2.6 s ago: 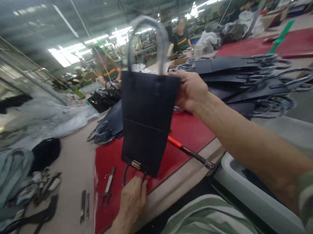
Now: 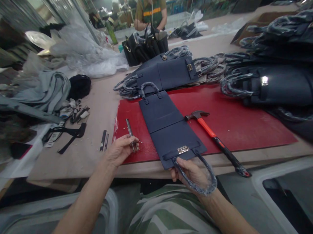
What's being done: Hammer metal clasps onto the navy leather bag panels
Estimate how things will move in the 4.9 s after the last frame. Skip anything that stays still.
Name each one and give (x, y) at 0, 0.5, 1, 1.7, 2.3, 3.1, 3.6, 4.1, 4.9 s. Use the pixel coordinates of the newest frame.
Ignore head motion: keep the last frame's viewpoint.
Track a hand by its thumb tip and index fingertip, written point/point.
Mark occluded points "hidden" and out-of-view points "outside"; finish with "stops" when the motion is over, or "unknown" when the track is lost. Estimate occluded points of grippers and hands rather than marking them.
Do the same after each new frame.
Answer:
navy leather bag panel with handles: (167, 126) (165, 127) (165, 126) (167, 122) (167, 123) (170, 120) (171, 120) (172, 117) (174, 113)
claw hammer with orange and black handle: (217, 140) (217, 140) (217, 140) (217, 140) (217, 140) (217, 140) (217, 140) (217, 140) (230, 140)
two-pronged metal punch: (131, 135) (150, 141) (146, 142) (142, 141) (146, 143) (149, 134) (152, 134) (162, 138) (169, 135)
left hand: (117, 141)/(116, 140) (144, 148)/(142, 144) (139, 146)/(138, 144) (136, 144)/(136, 144) (140, 148)/(139, 146) (143, 139)/(143, 138) (144, 139)/(144, 138) (148, 143)/(149, 140) (150, 145)/(152, 143)
right hand: (159, 160)/(154, 167) (153, 163)/(153, 175) (153, 164)/(153, 175) (152, 163)/(150, 167) (151, 162)/(149, 169) (154, 156)/(154, 164) (153, 154)/(152, 161) (158, 161)/(152, 162) (197, 142)/(198, 141)

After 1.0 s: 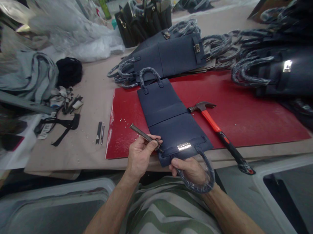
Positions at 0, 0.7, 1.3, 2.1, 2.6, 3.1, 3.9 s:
navy leather bag panel with handles: (168, 119) (171, 115) (170, 116) (174, 112) (175, 112) (176, 108) (179, 105)
claw hammer with orange and black handle: (219, 133) (219, 133) (219, 133) (219, 133) (219, 133) (219, 133) (240, 136)
two-pronged metal punch: (146, 136) (142, 136) (146, 138) (150, 129) (154, 129) (163, 132) (172, 130)
left hand: (139, 142)/(138, 139) (135, 141)/(135, 140) (139, 144)/(139, 142) (143, 134)/(142, 133) (144, 135)/(144, 133) (148, 138)/(149, 134) (151, 140)/(153, 138)
right hand: (153, 161)/(153, 172) (152, 161)/(150, 164) (151, 159)/(148, 166) (155, 153)/(154, 161) (153, 151)/(152, 158) (158, 157)/(152, 157) (202, 137)/(203, 137)

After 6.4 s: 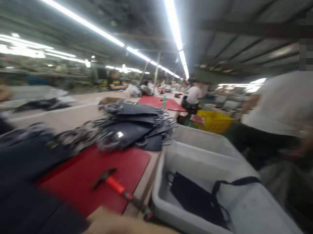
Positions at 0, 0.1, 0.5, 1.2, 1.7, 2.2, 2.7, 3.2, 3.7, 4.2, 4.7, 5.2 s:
navy leather bag panel with handles: hidden (41, 224) (41, 218) (25, 223) (20, 225) (21, 225) (24, 225) (24, 224) (29, 227) (32, 221) stops
claw hammer with orange and black handle: (126, 194) (126, 194) (126, 194) (126, 194) (126, 194) (126, 194) (126, 194) (126, 194) (126, 194) (114, 179) (103, 174) (110, 177)
two-pronged metal punch: hidden outside outside outside outside outside outside outside (57, 226) (71, 220) (75, 209) (75, 210)

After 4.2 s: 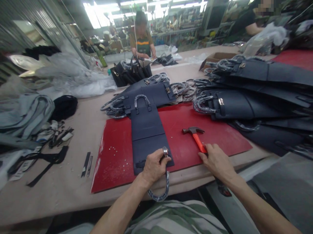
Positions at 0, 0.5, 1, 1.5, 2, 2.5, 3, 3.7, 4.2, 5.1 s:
claw hammer with orange and black handle: (206, 157) (216, 145) (251, 160) (209, 152) (193, 149) stops
two-pronged metal punch: (166, 153) (169, 149) (169, 150) (169, 152) (146, 142) (116, 149) (113, 152) stops
flat dark metal punch: (86, 164) (86, 164) (86, 164) (86, 164) (86, 164) (86, 164) (86, 164) (86, 164) (86, 164) (89, 158)
left hand: (150, 159)/(151, 157) (151, 158)/(153, 158) (150, 158)/(151, 160) (151, 159)/(152, 159) (136, 146)/(138, 147) (98, 156)/(95, 158) (125, 168)/(126, 167) (118, 173)/(126, 168) (103, 165)/(107, 161) (70, 164)/(65, 167)
right hand: (183, 154)/(185, 152) (185, 137)/(186, 146) (195, 151)/(198, 159) (181, 144)/(180, 148) (151, 167)/(146, 156) (150, 164)/(145, 157) (148, 161)/(142, 159) (152, 164)/(145, 162) (155, 161)/(147, 156) (154, 160)/(146, 157)

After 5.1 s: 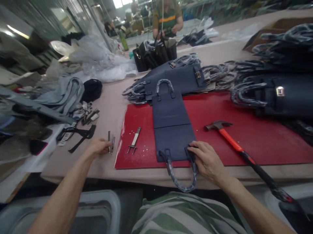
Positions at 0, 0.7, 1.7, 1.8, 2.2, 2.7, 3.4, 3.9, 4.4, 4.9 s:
claw hammer with orange and black handle: (243, 153) (243, 153) (243, 153) (243, 153) (243, 153) (243, 153) (245, 155) (268, 142) (241, 169) (255, 154)
flat dark metal punch: (109, 142) (163, 146) (167, 161) (166, 159) (165, 157) (167, 154) (172, 151) (177, 146) (178, 147) (176, 149)
left hand: (94, 145)/(89, 147) (151, 151)/(149, 146) (154, 160)/(155, 154) (153, 159)/(154, 153) (153, 157)/(153, 152) (153, 154)/(157, 151) (155, 154)/(158, 151) (155, 154)/(160, 151) stops
right hand: (178, 156)/(169, 151) (178, 157)/(169, 152) (177, 157)/(168, 152) (177, 157)/(168, 152) (177, 157)/(169, 152) (177, 157)/(169, 152) (215, 147)/(217, 148) (218, 137)/(220, 148) (215, 158)/(214, 167) (216, 145)/(219, 152)

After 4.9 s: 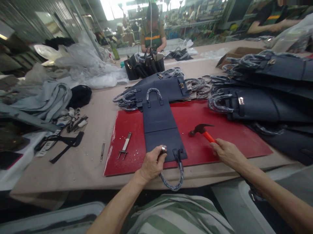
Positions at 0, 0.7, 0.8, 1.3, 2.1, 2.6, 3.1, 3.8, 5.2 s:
claw hammer with orange and black handle: (221, 150) (216, 155) (216, 155) (216, 155) (216, 155) (218, 155) (227, 144) (221, 151) (205, 147)
flat dark metal punch: (163, 150) (153, 152) (154, 153) (157, 154) (162, 154) (165, 150) (167, 147) (169, 149) (113, 137)
left hand: (146, 157)/(149, 152) (141, 154)/(142, 151) (143, 155)/(143, 151) (147, 155)/(148, 152) (148, 155)/(151, 153) (149, 154)/(152, 152) (150, 154)/(152, 153) (150, 155)/(152, 154) (100, 138)/(98, 141)
right hand: (194, 144)/(197, 151) (165, 159)/(159, 153) (164, 159)/(159, 153) (164, 159)/(159, 153) (164, 159)/(159, 153) (195, 150)/(197, 147) (198, 134)/(196, 145) (186, 152)/(192, 158) (156, 160)/(154, 147)

